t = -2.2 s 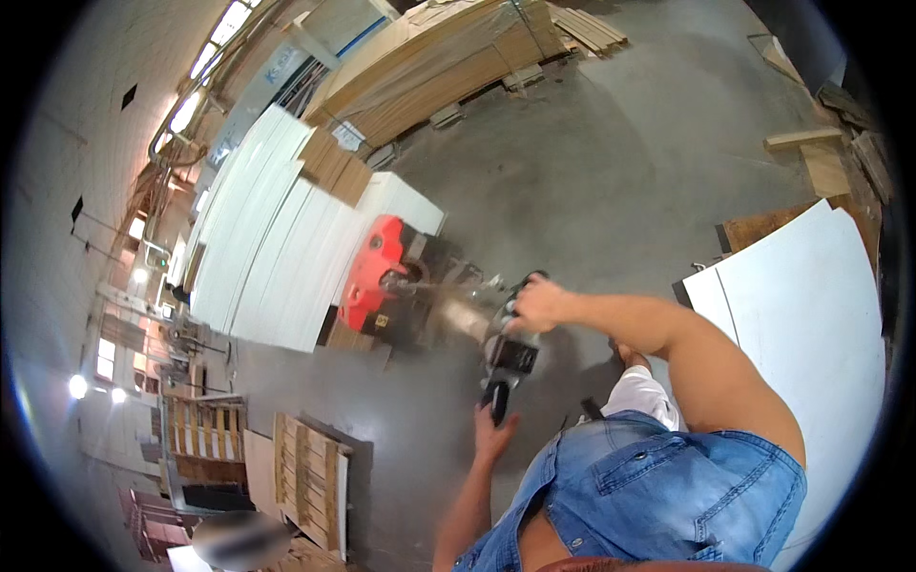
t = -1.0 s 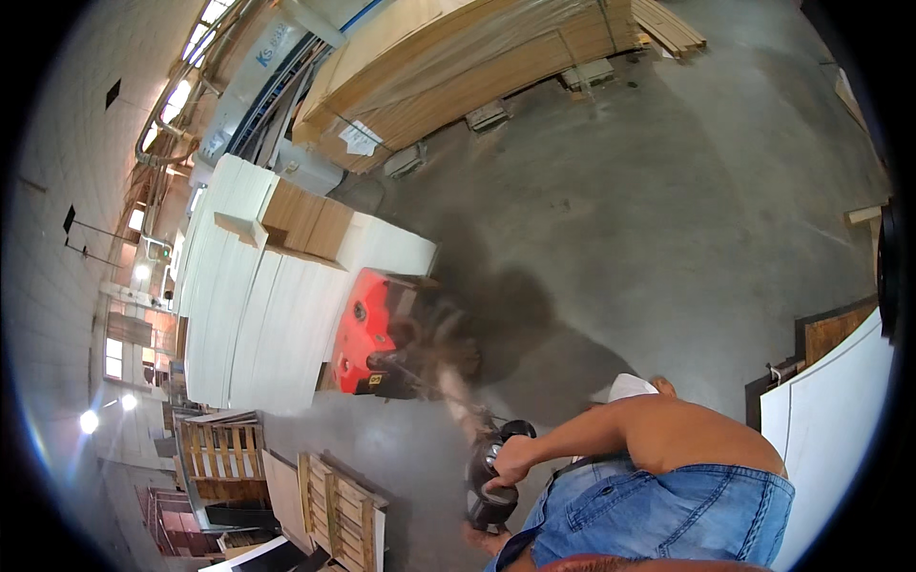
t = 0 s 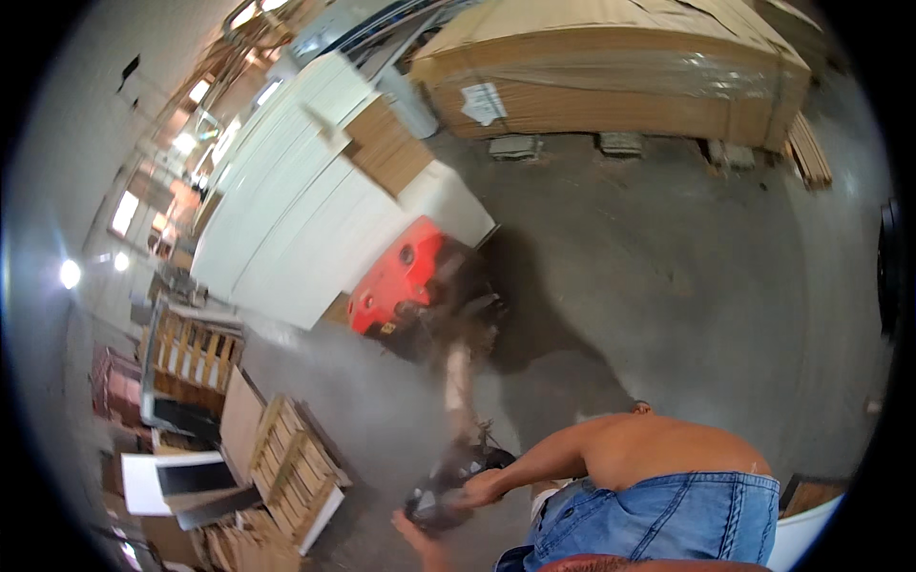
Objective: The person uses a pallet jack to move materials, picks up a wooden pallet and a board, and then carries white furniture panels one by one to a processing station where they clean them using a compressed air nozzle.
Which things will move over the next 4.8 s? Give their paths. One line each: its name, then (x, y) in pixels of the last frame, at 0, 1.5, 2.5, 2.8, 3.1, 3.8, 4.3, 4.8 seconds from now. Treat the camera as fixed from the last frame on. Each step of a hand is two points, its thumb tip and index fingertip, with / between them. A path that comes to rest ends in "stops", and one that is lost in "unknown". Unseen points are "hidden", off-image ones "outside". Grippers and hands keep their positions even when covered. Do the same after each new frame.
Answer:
red electric pallet jack: (425, 297) (340, 308) (357, 241) (389, 209) (397, 205) (376, 207) (376, 183) (373, 181)
stack of white furniture panels: (315, 207) (242, 254) (244, 212) (275, 171) (276, 164) (264, 171) (282, 147) (278, 147)
left hand: (399, 513)/(405, 504) (372, 510)/(369, 506) (498, 399)/(492, 369) (554, 318)/(533, 300) (556, 308)/(532, 292) (542, 280)/(522, 271) (497, 281)/(475, 272) (484, 278)/(456, 274)
right hand: (451, 510)/(482, 504) (323, 442)/(346, 459) (522, 317)/(541, 292) (547, 220)/(559, 205) (544, 211)/(554, 199) (526, 196)/(531, 188) (490, 204)/(497, 193) (492, 211)/(477, 195)

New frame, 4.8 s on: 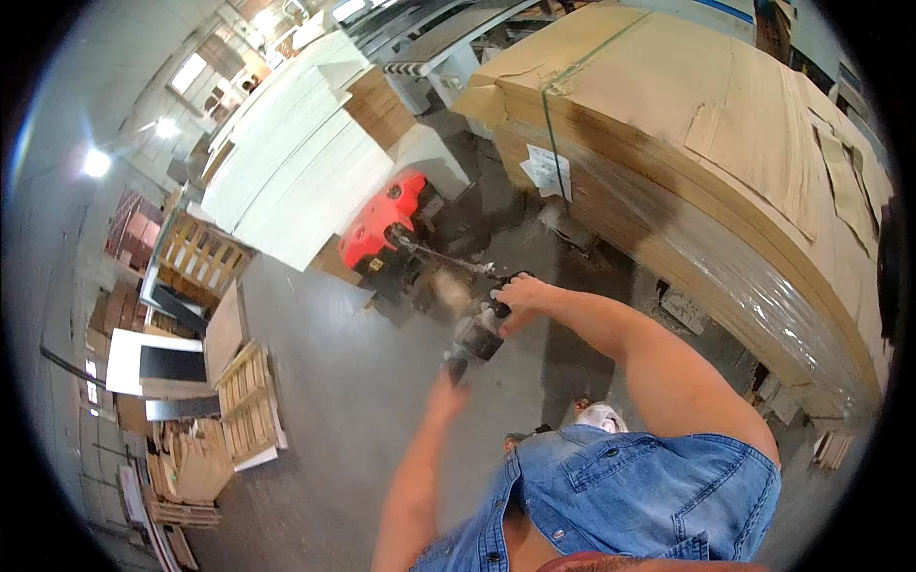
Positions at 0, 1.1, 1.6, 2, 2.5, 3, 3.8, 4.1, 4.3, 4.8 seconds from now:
red electric pallet jack: (396, 236) (401, 238) (401, 237) (403, 242) (408, 244) (411, 247) (393, 302) (406, 285) stops
stack of white furniture panels: (301, 160) (301, 184) (297, 184) (291, 171) (291, 170) (285, 183) (380, 157) stops
left hand: (468, 386)/(445, 364) (468, 390)/(456, 372) (465, 386)/(453, 367) (458, 381)/(444, 363) (453, 381)/(439, 360) (448, 380)/(427, 356) (429, 535)/(427, 539) (366, 475)/(368, 474) (312, 439)/(317, 438) (308, 476)/(312, 479)
right hand: (504, 336)/(501, 301) (521, 332)/(499, 298) (525, 328)/(506, 299) (511, 328)/(519, 303) (505, 327)/(512, 311) (507, 324)/(485, 295) (583, 364)/(558, 326) (538, 307)/(533, 273) (374, 330)/(371, 311) (243, 413)/(245, 415)

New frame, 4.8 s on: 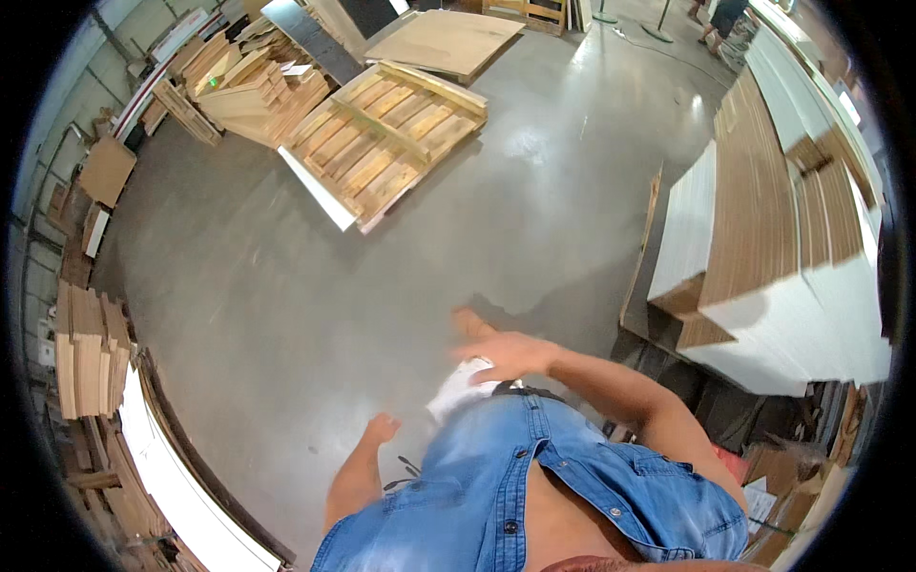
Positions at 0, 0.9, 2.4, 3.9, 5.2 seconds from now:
light wooden slatted pallet: (384, 139) (384, 139) (384, 139) (411, 109) (544, 89)
left hand: (398, 422)/(393, 416) (408, 231)/(406, 240) (484, 115)/(469, 116) (438, 104)/(426, 110) (512, 49)/(514, 54)
right hand: (474, 386)/(457, 354) (477, 109)/(483, 110) (507, 92)/(506, 93) (451, 75)/(465, 84) (591, 50)/(595, 69)

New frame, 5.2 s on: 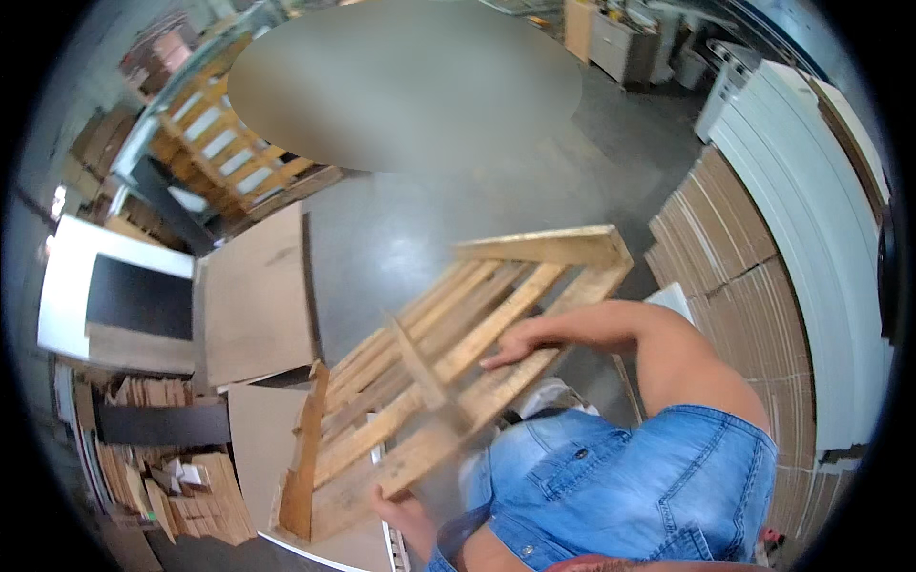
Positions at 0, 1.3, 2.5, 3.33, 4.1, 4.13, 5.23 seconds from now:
light wooden slatted pallet: (422, 365) (535, 122) (492, 150) stops
large tan board with wood-grain face: (265, 450) (265, 450) (265, 450) (265, 450) (330, 473) (327, 476) (405, 449)
left hand: (375, 485)/(380, 472) (502, 106)/(507, 110) (439, 293)/(425, 302) (521, 486)/(521, 486) (491, 536)/(493, 536) (490, 544)/(491, 543) (346, 570)/(349, 559)
right hand: (481, 370)/(498, 357) (612, 106)/(623, 121) (507, 214)/(514, 214) (372, 391)/(376, 377) (355, 413)/(369, 406) (354, 416)/(367, 408) (542, 319)/(567, 324)

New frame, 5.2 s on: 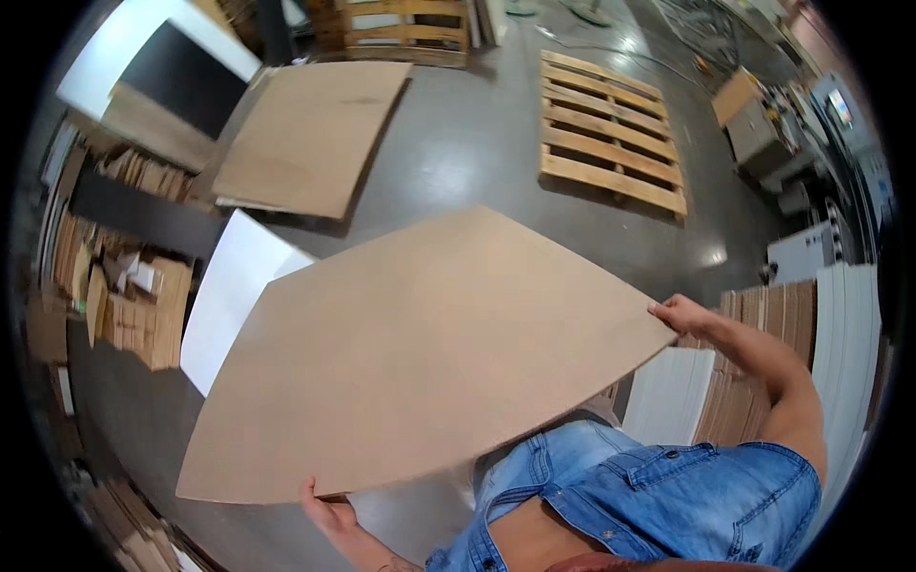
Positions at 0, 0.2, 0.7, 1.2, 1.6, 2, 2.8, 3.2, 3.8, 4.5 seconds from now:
large tan board with wood-grain face: (422, 357) (485, 324) (592, 257) (632, 215) (691, 175) (734, 121) (600, 152) stops
left hand: (309, 477)/(313, 463) (346, 430)/(347, 418) (476, 305)/(454, 304) (546, 126)/(528, 143) (689, 110)/(670, 117) (728, 77)/(723, 93) (501, 252)/(488, 260) (522, 134)/(511, 139) (546, 148)/(535, 150) (604, 154)/(593, 152)
right hand: (653, 309)/(661, 325) (693, 284)/(702, 299) (738, 201)/(753, 216) (771, 174)/(787, 187) (796, 178)/(805, 185) (818, 177)/(821, 190) (661, 201)/(663, 208) (648, 164)/(651, 175) (684, 237)/(678, 249) (682, 244)/(677, 258)

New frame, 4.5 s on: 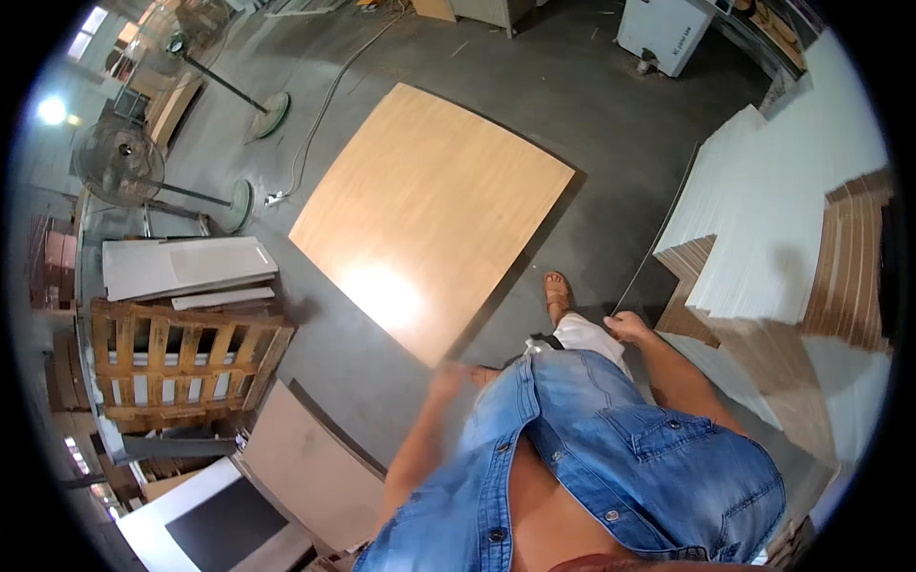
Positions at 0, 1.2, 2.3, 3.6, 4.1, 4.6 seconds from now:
left hand: (462, 368)/(453, 367) (470, 279)/(459, 276) (542, 194)/(531, 193) (527, 101)/(518, 118) (509, 66)/(496, 80) (529, 30)/(522, 39)
right hand: (603, 321)/(613, 330) (648, 255)/(652, 268) (659, 90)/(661, 103) (585, 7)/(590, 12) (614, 22)/(617, 29) (602, 11)/(606, 18)

